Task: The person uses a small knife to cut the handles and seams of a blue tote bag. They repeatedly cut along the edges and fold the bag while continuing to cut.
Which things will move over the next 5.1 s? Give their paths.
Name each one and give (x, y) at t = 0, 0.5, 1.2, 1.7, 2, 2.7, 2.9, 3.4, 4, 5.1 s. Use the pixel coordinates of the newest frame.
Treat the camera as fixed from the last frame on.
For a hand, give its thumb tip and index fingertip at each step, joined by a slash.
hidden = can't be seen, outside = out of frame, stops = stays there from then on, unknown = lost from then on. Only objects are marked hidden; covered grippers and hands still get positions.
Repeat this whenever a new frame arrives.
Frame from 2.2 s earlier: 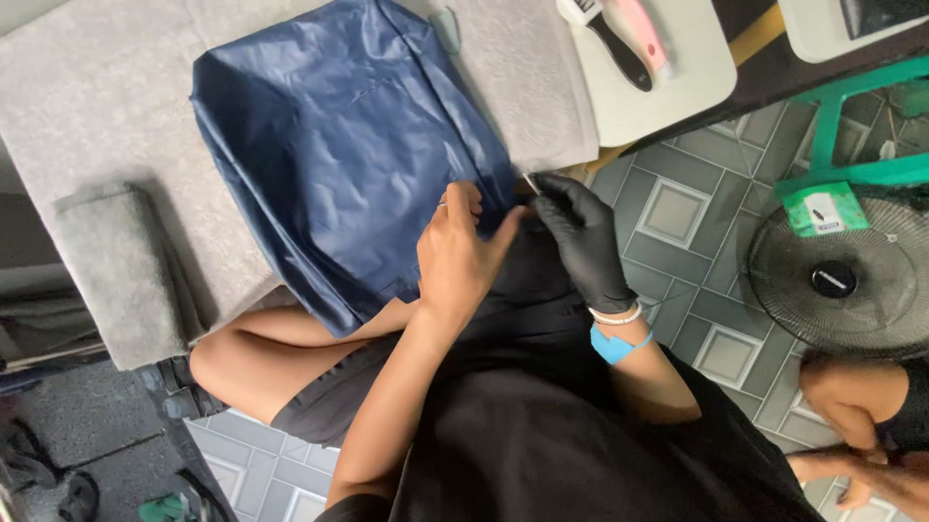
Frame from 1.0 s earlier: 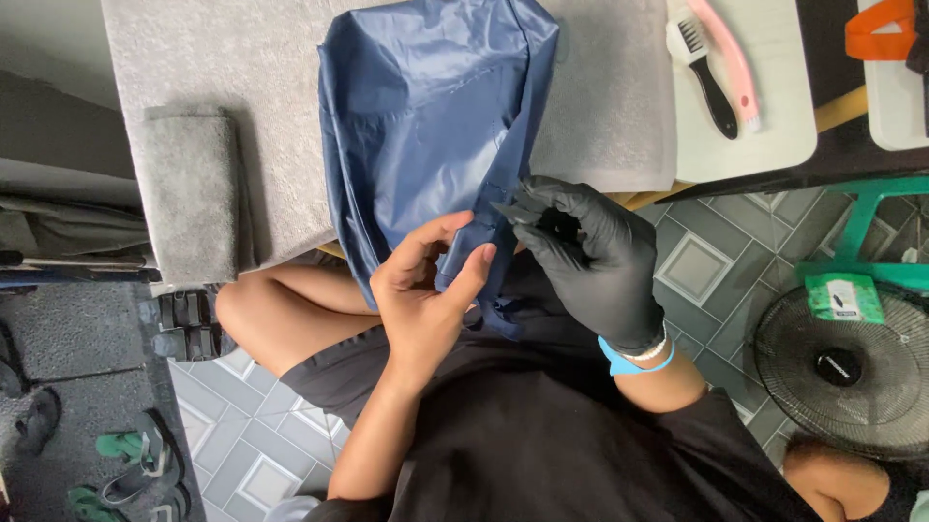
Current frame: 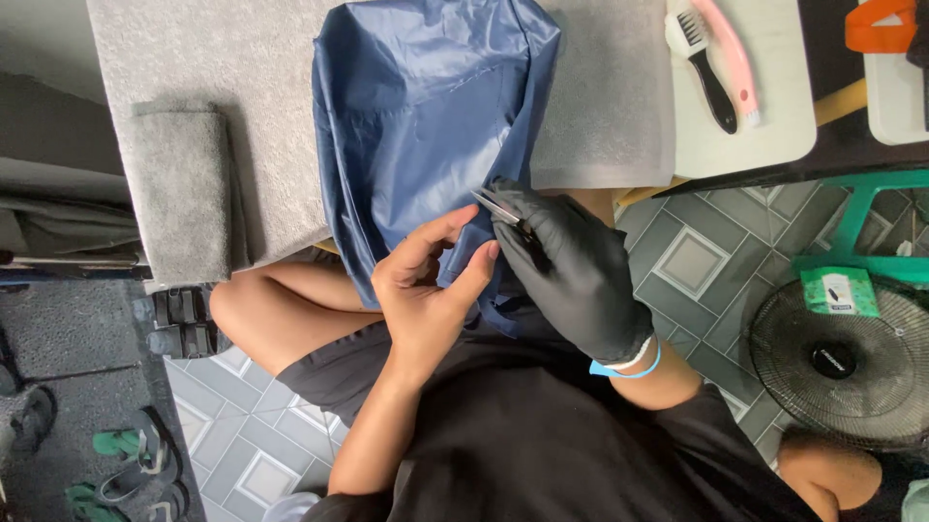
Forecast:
small black-handled thread snips: (508, 218) (516, 200) (532, 187) (540, 224) (538, 213) (488, 216) (494, 212) (495, 215) stops
left hand: (495, 245)/(469, 207) (489, 236)/(466, 200) (470, 217)/(444, 187) (473, 215)/(448, 192) (469, 214)/(447, 189) (444, 209)/(424, 185) (447, 211)/(424, 186) (458, 214)/(432, 185) (459, 216)/(434, 190) (460, 216)/(436, 194)
right hand: (477, 208)/(493, 189) (490, 196)/(507, 166) (529, 190)/(528, 169) (555, 202)/(536, 193) (522, 223)/(532, 179) (487, 215)/(483, 182) (483, 223)/(489, 184) (478, 218)/(480, 192) (489, 211)/(487, 186) (472, 217)/(489, 193)

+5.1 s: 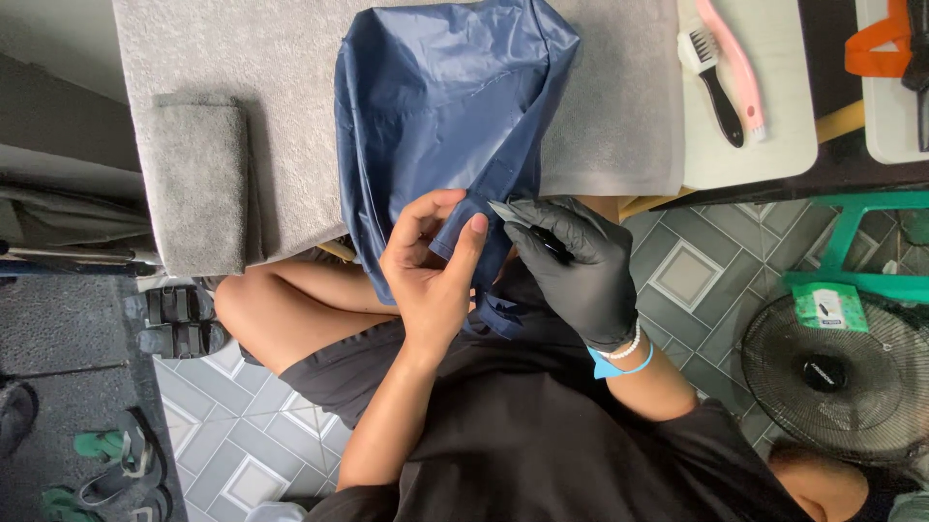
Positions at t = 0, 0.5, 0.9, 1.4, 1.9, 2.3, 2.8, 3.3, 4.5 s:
small black-handled thread snips: (520, 222) (517, 221) (513, 220) (556, 188) (530, 176) (526, 222) (502, 242) (512, 233) (517, 229)
right hand: (494, 217)/(512, 194) (498, 215)/(507, 195) (500, 219)/(512, 198) (557, 196)/(554, 178) (536, 180)/(525, 188) (509, 217)/(521, 188) (493, 235)/(490, 203) (509, 236)/(502, 200) (504, 216)/(516, 206)

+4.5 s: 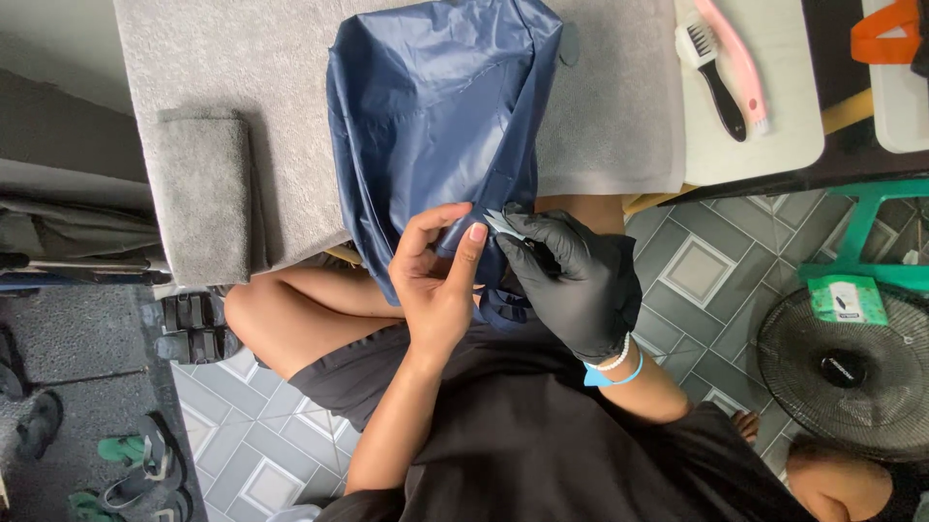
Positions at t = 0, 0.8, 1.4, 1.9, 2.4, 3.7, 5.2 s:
small black-handled thread snips: (512, 232) (546, 202) (527, 205) (519, 204) (521, 203) (550, 198) (544, 186)
left hand: (485, 227)/(470, 206) (500, 220)/(463, 206) (474, 216)/(464, 195) (477, 222)/(472, 203) (481, 221)/(475, 202) (488, 223)/(481, 202) (452, 220)/(470, 195)
right hand: (500, 220)/(510, 209) (539, 201)/(548, 180) (518, 205)/(529, 179) (531, 210)/(521, 193) (515, 205)/(526, 182) (546, 195)/(558, 175) (553, 196)/(548, 172)

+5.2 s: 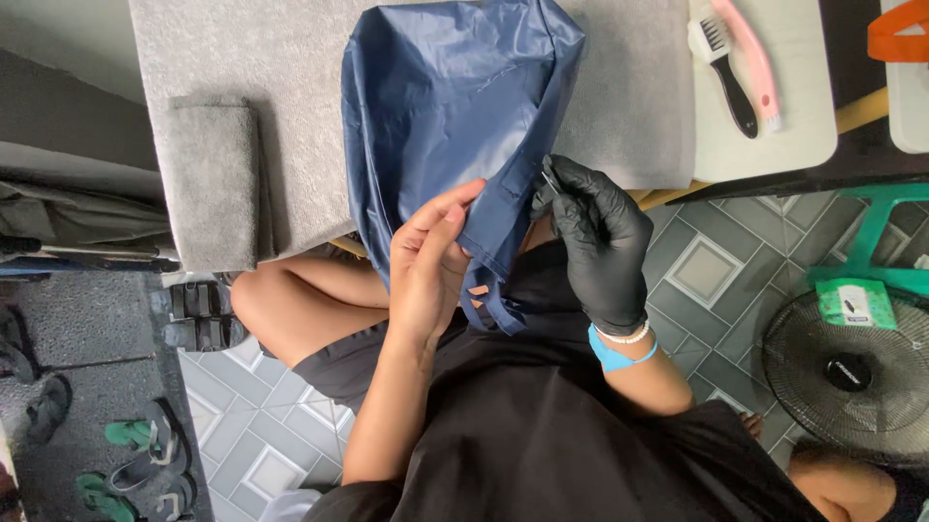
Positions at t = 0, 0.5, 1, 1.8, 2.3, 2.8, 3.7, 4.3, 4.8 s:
small black-handled thread snips: (552, 180) (661, 127) (564, 121) (568, 123) (567, 121) (542, 101) (537, 97) stops
left hand: (458, 212)/(477, 187) (541, 240)/(554, 234) (401, 163)/(389, 144) (504, 74)/(502, 84) (509, 66)/(511, 79) (513, 73)/(510, 91) (513, 65)/(509, 86) stops
right hand: (560, 190)/(556, 166) (660, 144)/(660, 121) (566, 130)/(562, 114) (574, 136)/(568, 118) (568, 130)/(568, 111) (537, 99)/(542, 60) (532, 99)/(536, 72) (536, 94)/(543, 67) (534, 96)/(532, 70)

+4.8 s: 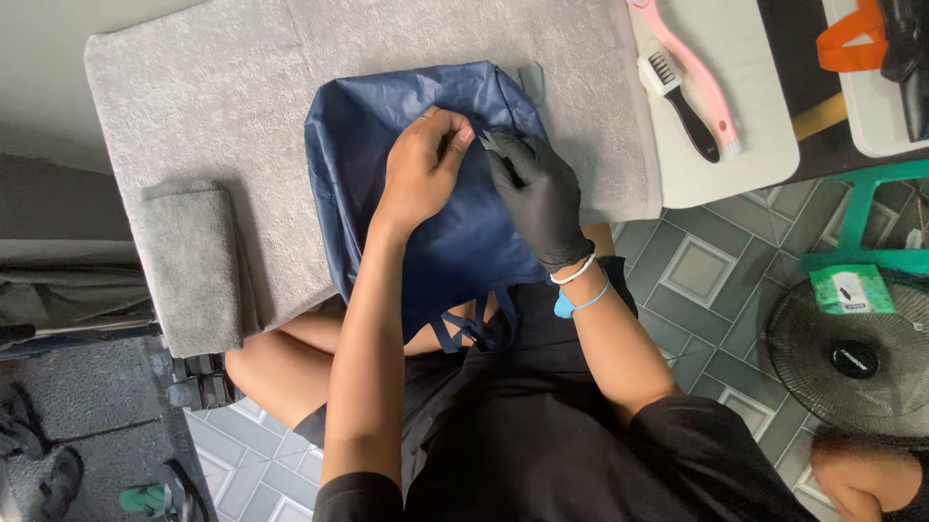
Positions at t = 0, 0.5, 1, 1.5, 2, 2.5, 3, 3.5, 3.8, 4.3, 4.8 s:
small black-handled thread snips: (495, 151) (505, 150) (488, 157) (477, 150) (508, 137) (518, 131) (507, 156) (468, 172) (466, 170) (465, 169) (508, 168)
left hand: (467, 126)/(468, 143) (455, 119)/(459, 131) (457, 119)/(461, 133) (454, 120)/(459, 134) (329, 226)/(327, 256) (395, 225)/(391, 220) (447, 141)/(447, 150) (444, 138)/(444, 146) (444, 143)/(447, 144) (446, 140)/(449, 147) (439, 125)/(445, 142)
right hand: (494, 149)/(489, 127) (498, 144)/(502, 119) (479, 155)/(478, 126) (474, 148)/(468, 129) (498, 129)/(498, 107) (508, 128)/(506, 110) (489, 147)/(491, 124) (459, 168)/(462, 154) (454, 169)/(457, 156) (453, 163)/(457, 153) (501, 160)/(505, 151)

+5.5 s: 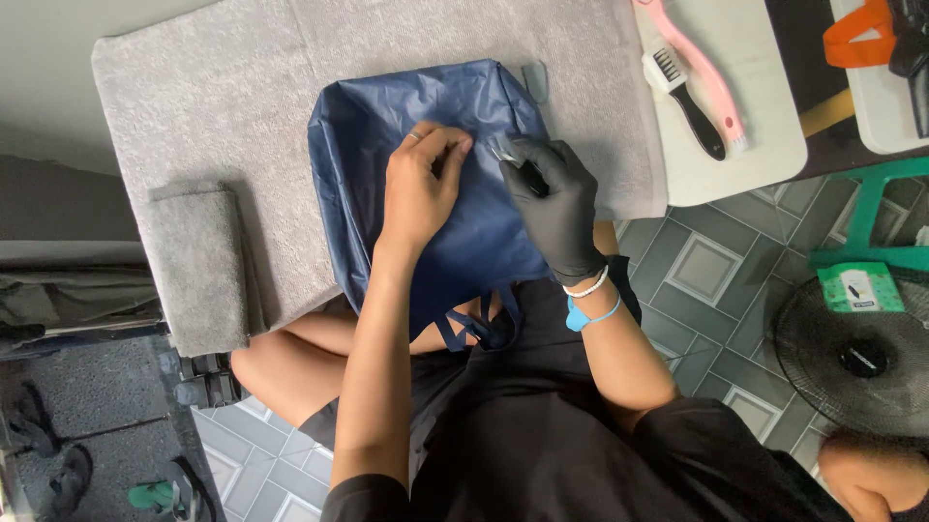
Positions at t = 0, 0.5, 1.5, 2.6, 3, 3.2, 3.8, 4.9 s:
small black-handled thread snips: (512, 160) (496, 155) (496, 153) (528, 149) (523, 148) (523, 148) (506, 152) (495, 151)
left hand: (466, 142)/(470, 144) (464, 137)/(464, 148) (464, 138)/(464, 150) (236, 417)/(154, 429) (476, 170)/(471, 156) (483, 145)/(482, 139) (472, 138)/(473, 143) (467, 143)/(468, 146)
right hand: (508, 156)/(514, 136) (489, 155)/(494, 129) (491, 156)/(493, 135) (521, 148)/(526, 131) (512, 145)/(520, 126) (509, 146)/(520, 125) (498, 153)/(503, 124) (499, 154)/(493, 130)

